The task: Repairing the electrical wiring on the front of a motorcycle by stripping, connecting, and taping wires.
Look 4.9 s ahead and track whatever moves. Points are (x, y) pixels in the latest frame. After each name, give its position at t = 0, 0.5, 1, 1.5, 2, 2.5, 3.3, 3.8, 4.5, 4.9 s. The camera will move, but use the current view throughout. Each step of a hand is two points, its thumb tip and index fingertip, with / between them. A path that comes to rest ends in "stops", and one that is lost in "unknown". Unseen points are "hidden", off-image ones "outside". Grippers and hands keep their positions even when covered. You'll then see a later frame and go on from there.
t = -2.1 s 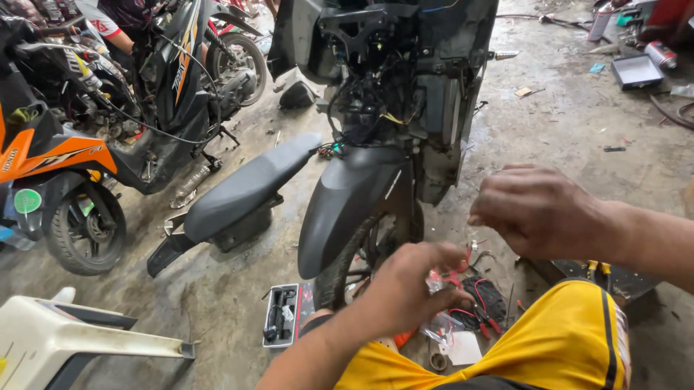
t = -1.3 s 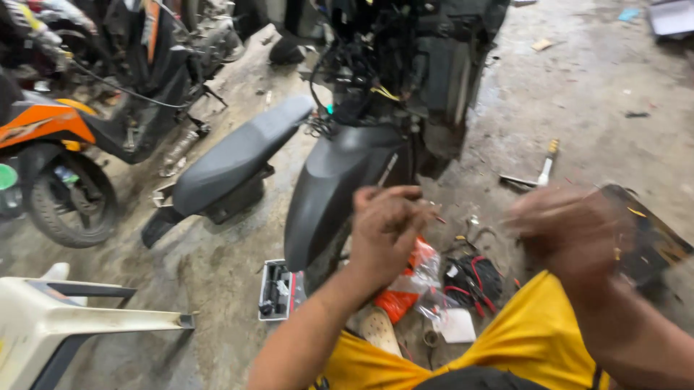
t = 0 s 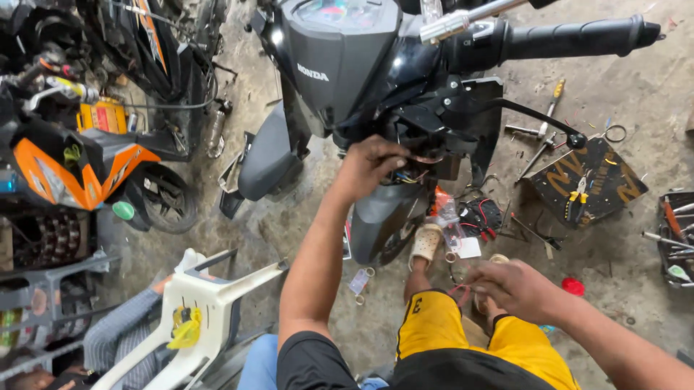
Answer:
thin red-orange wire: (427, 161) (408, 190) (400, 173) (397, 182) (400, 187) (395, 177) (391, 186) (401, 187) (406, 181) (403, 186)
left hand: (404, 160)/(408, 151) (391, 164)/(394, 157) (395, 166)/(397, 156) (397, 167)/(404, 165) (395, 173)/(401, 169) (391, 176)/(402, 149) (372, 220)/(406, 146) (396, 181)/(394, 180) (392, 173)/(401, 172) (394, 174)/(401, 175)
right hand: (480, 288)/(464, 283) (437, 179)/(440, 169) (408, 168)/(410, 165) (412, 171)/(410, 178) (411, 174)/(406, 181) (409, 176)/(405, 186) (399, 183)/(401, 192) (412, 178)/(409, 190) (414, 187)/(411, 188) (409, 193)/(409, 195)

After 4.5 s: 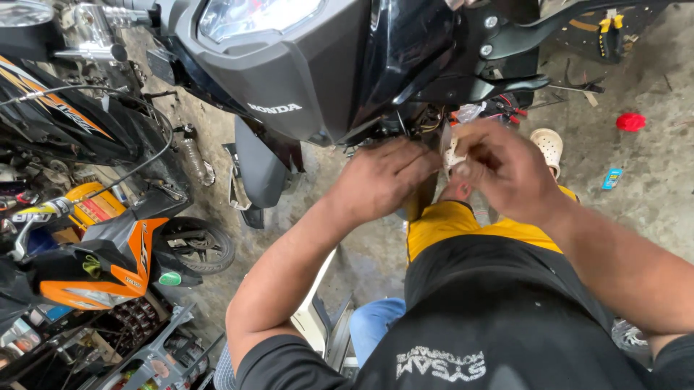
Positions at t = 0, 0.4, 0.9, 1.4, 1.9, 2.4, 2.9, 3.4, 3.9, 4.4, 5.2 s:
left hand: (432, 173)/(439, 161) (436, 174)/(442, 165) (429, 176)/(432, 169) (436, 172)/(432, 168) (433, 172)/(431, 169) (438, 170)/(433, 169) (437, 170)/(430, 171) (439, 167)/(432, 168) (440, 167)/(432, 169) (439, 165)/(431, 163) (440, 173)/(436, 171)
right hand: (457, 162)/(453, 162) (456, 175)/(457, 176) (455, 165)/(465, 160) (455, 164)/(448, 155) (455, 171)/(469, 161) (454, 163)/(455, 160) (456, 167)/(458, 157) (457, 165)/(458, 168) (458, 163)/(456, 159) (454, 168)/(452, 158) (458, 175)/(455, 182)

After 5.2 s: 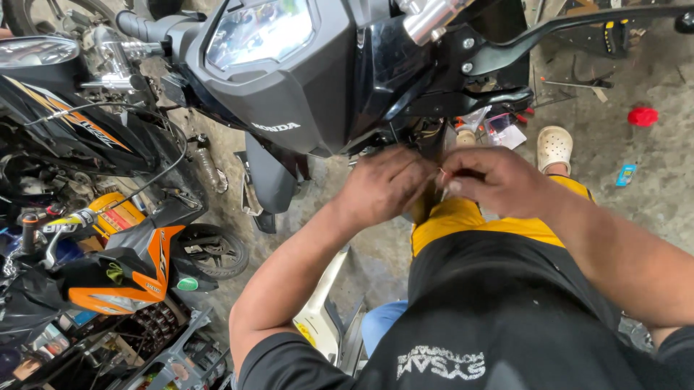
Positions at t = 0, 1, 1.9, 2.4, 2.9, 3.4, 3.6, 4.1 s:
thin red-orange wire: (442, 173) (443, 167) (440, 171) (436, 173) (437, 172) (435, 176) (434, 174) (430, 195)
left hand: (433, 176)/(430, 174) (432, 171)/(427, 170) (429, 173)/(423, 173) (432, 176)/(417, 181) (429, 174)/(413, 181) (427, 179)/(420, 180) (424, 176)/(414, 178) (431, 207)/(431, 203)
right hand: (454, 176)/(451, 183) (443, 172)/(441, 160) (449, 177)/(448, 177) (444, 170)/(451, 190) (446, 177)/(445, 181) (443, 172)/(446, 187) (447, 175)/(443, 158) (436, 186)/(435, 193)

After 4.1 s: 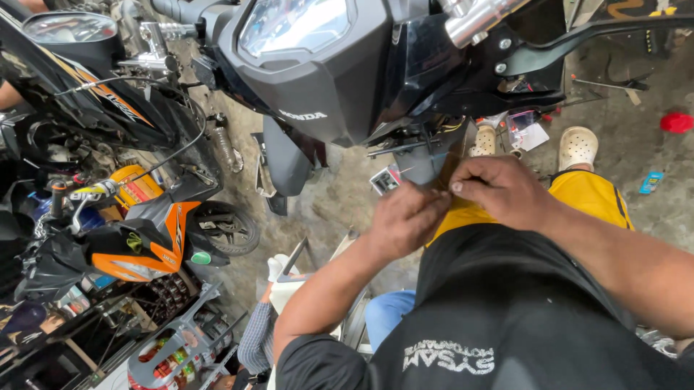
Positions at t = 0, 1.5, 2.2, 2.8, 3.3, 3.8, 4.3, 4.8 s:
thin red-orange wire: (448, 191) (449, 166) (450, 165) (459, 180) (452, 207) (457, 167) (460, 172) (452, 182)
left hand: (448, 203)/(449, 199) (443, 177)/(429, 176) (438, 175)/(446, 161) (443, 179)/(448, 167) (439, 175)/(436, 171) (449, 183)/(449, 171) (440, 182)/(450, 171) (451, 200)/(453, 175)
right hand: (454, 182)/(452, 189) (457, 168)/(460, 173) (459, 152)/(456, 153) (468, 162)/(468, 171) (466, 166)/(475, 177) (462, 166)/(466, 172) (465, 169)/(468, 175) (464, 177)/(460, 178)

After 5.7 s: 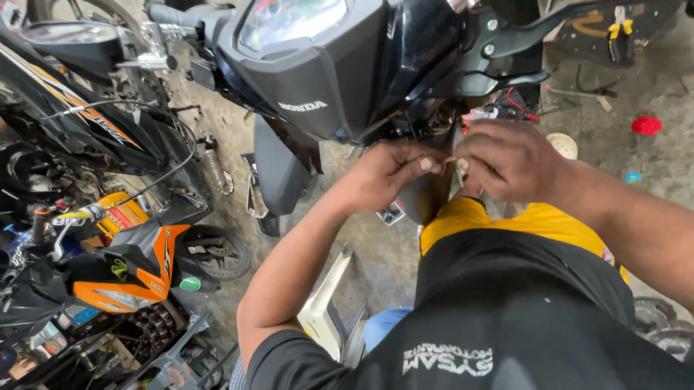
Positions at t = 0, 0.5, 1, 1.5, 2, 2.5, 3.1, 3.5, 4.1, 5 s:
thin red-orange wire: (450, 160) (449, 155) (456, 165) (456, 159) (457, 168) (459, 180) (456, 185) (459, 164) (449, 143) hidden
left hand: (436, 163)/(445, 164) (445, 163)/(446, 157) (447, 169)/(450, 163) (449, 168)/(448, 162) (449, 170)/(448, 165) (447, 175)/(442, 171) (448, 166)/(439, 165) (449, 172)/(451, 163) (432, 159)/(437, 130) (391, 171)/(401, 168)
right hand: (460, 152)/(458, 154) (462, 156)/(460, 164) (474, 155)/(466, 157) (464, 160)/(465, 167) (464, 161)/(471, 167) (463, 161)/(469, 168) (465, 164)/(467, 173) (472, 168)/(477, 162) (453, 148)/(456, 148) (624, 128)/(622, 141)

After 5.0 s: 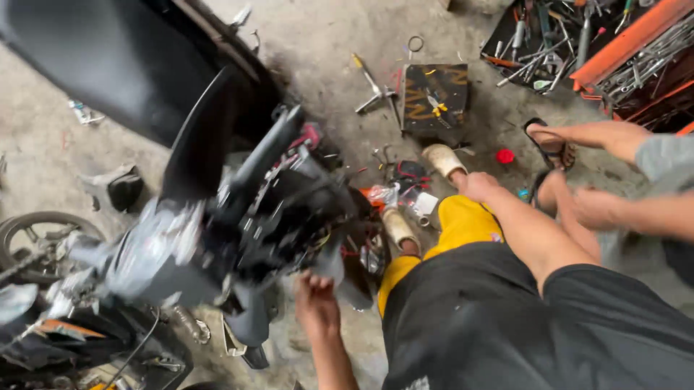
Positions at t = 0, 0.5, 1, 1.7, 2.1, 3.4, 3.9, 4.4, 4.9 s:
yellow-handled pliers: (437, 107) (439, 97) (441, 99) (395, 219) (333, 273) (335, 285) (335, 290) (341, 278) (461, 174)
right hand: (454, 180)/(465, 185) (438, 126)/(452, 107) (443, 111)/(453, 111) (422, 221)/(412, 214) (371, 273)/(350, 265) (374, 275)/(366, 278) (372, 277)/(363, 279) (377, 268)/(370, 265) (458, 188)/(466, 177)

